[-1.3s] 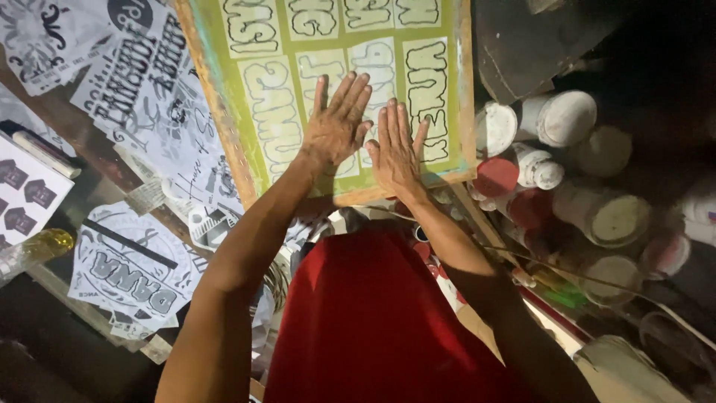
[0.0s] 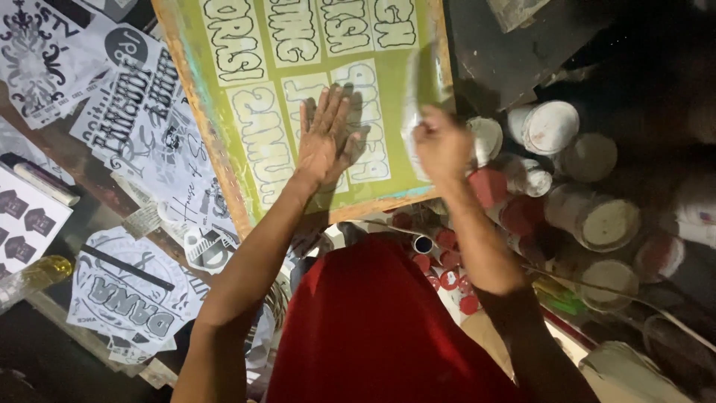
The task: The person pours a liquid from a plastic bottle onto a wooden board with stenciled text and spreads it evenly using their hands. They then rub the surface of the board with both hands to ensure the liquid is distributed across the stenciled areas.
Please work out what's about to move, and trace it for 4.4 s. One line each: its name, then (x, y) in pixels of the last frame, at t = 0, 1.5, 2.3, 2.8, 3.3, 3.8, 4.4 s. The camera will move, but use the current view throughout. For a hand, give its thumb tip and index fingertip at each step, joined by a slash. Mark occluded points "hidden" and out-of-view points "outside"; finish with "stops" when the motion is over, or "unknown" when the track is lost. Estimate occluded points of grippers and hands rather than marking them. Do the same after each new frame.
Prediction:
paper strip lettered DEKORASI: (232, 31) (232, 31) (232, 31) (232, 31) (232, 31) (232, 31) (211, 0)
left hand: (361, 130)/(349, 92) (330, 118)/(319, 80) (368, 139)/(360, 98) (387, 141)/(367, 92) (411, 98)/(395, 53) (397, 111)/(382, 75) (248, 169)/(222, 143)
right hand: (416, 122)/(418, 110) (459, 146)/(459, 135) (446, 150)/(476, 132) (390, 156)/(413, 125) (393, 142)/(416, 110) (396, 134)/(413, 106) (245, 83)/(249, 89)

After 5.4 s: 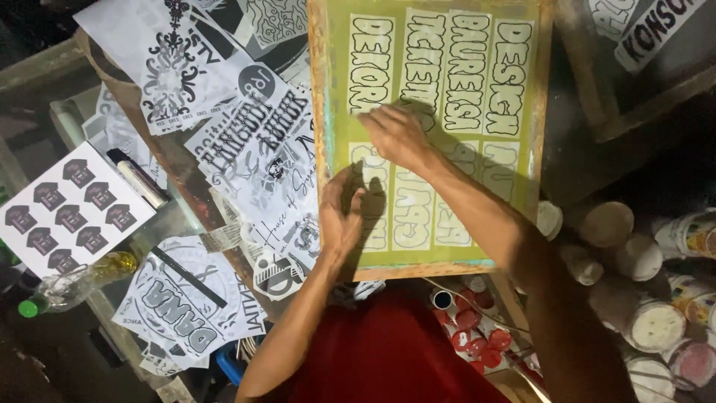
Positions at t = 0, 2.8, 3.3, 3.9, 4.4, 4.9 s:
left hand: (366, 186)/(353, 165) (344, 154)/(345, 144) (343, 147)/(346, 137) (350, 133)/(352, 122) (347, 154)/(343, 126) (363, 195)/(361, 165)
right hand: (368, 127)/(362, 123) (471, 67)/(483, 56) unknown

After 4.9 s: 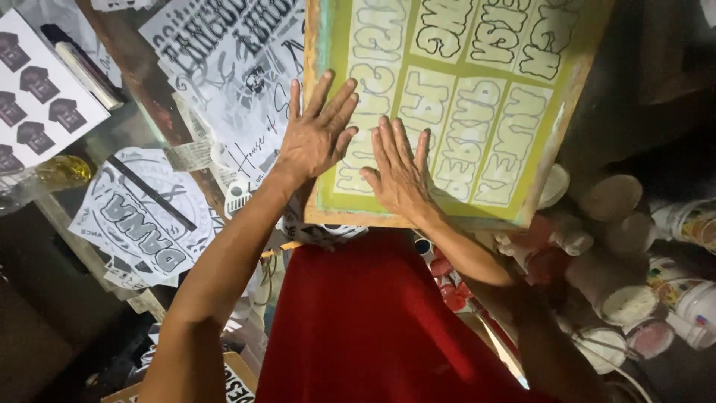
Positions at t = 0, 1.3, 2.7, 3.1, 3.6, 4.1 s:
left hand: (356, 130)/(358, 92) (376, 23)/outside (407, 140)/(417, 99) stops
right hand: (361, 169)/(374, 129) (369, 91)/(392, 45) (411, 154)/(426, 112) (410, 153)/(427, 112) (412, 155)/(427, 112) (430, 112)/(430, 95)

